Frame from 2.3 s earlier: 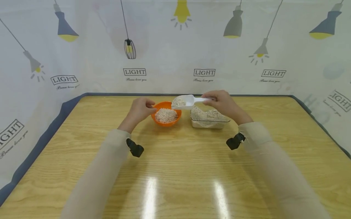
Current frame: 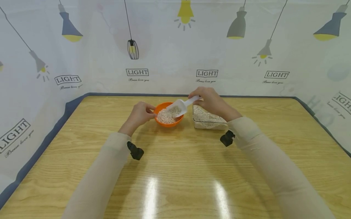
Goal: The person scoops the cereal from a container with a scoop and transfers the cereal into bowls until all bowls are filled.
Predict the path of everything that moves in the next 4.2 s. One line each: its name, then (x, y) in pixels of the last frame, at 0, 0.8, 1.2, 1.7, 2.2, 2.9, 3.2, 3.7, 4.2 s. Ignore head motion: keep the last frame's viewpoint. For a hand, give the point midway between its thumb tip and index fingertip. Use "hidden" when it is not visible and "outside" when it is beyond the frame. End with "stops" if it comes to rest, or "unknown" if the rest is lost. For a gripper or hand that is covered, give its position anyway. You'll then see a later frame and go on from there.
white plastic scoop: (182, 106) (186, 103) (193, 100) (206, 98) (217, 104) (222, 110) (223, 111) (221, 113) (219, 115)
left hand: (158, 112) (158, 112) (158, 112) (162, 108) (182, 108) (193, 114) (190, 115) stops
right hand: (190, 102) (196, 99) (203, 97) (217, 96) (226, 100) (230, 106) (231, 105) (229, 109) (227, 114)

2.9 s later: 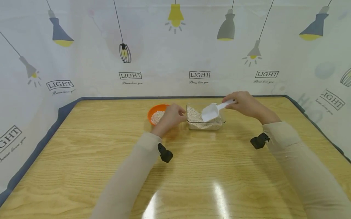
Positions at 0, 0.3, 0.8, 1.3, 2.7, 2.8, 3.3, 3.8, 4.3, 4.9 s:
white plastic scoop: (214, 110) (216, 111) (214, 113) (211, 115) (205, 112) (205, 112) (203, 114) (204, 114) (208, 111) (212, 106)
right hand: (222, 106) (223, 105) (221, 109) (220, 114) (214, 112) (214, 112) (213, 113) (214, 113) (219, 110) (222, 107)

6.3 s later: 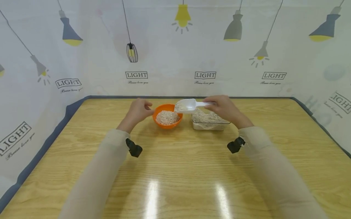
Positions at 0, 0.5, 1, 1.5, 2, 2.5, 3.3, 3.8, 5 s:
white plastic scoop: (191, 105) (185, 104) (182, 103) (181, 103) (183, 103) (185, 103) (187, 102) (192, 100) (218, 108)
left hand: (155, 109) (156, 113) (157, 114) (157, 114) (157, 114) (157, 114) (157, 114) (156, 111) (187, 116)
right hand: (203, 105) (196, 104) (192, 102) (191, 101) (192, 101) (194, 101) (194, 100) (201, 98) (226, 105)

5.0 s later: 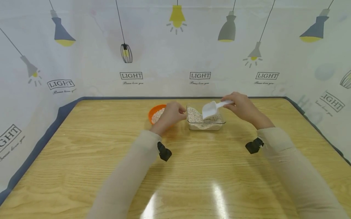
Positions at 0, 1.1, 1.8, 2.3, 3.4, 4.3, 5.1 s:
white plastic scoop: (213, 108) (209, 108) (202, 109) (201, 111) (209, 105) (196, 99) (171, 107)
left hand: (182, 116) (184, 116) (184, 117) (183, 117) (184, 112) (157, 108) (151, 114)
right hand: (221, 104) (216, 105) (210, 106) (211, 109) (220, 105) (207, 99) (182, 105)

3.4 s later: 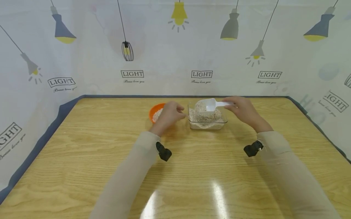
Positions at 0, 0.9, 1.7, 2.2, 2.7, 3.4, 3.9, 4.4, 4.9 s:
white plastic scoop: (211, 105) (197, 98) (173, 106) (168, 109) (168, 112) (172, 113) (179, 110) (187, 104) (203, 103)
left hand: (185, 111) (158, 107) (152, 113) (153, 113) (153, 113) (153, 113) (153, 113) (151, 109) (171, 108)
right hand: (222, 104) (209, 98) (184, 104) (178, 106) (178, 108) (182, 108) (188, 105) (197, 101) (213, 100)

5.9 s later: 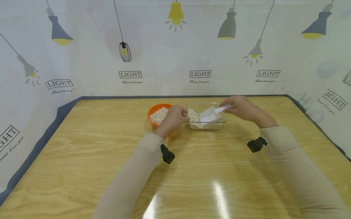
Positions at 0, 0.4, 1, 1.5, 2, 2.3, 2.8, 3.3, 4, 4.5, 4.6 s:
white plastic scoop: (212, 113) (210, 115) (205, 114) (202, 112) (202, 113) (204, 113) (211, 108) (209, 104) (191, 107) (187, 109) (186, 109)
left hand: (183, 115) (183, 116) (183, 116) (184, 116) (184, 116) (184, 116) (183, 116) (181, 111) (159, 107) (150, 111) (150, 112)
right hand: (220, 109) (218, 111) (212, 112) (209, 108) (211, 110) (214, 109) (220, 107) (219, 103) (203, 104) (197, 105) (197, 105)

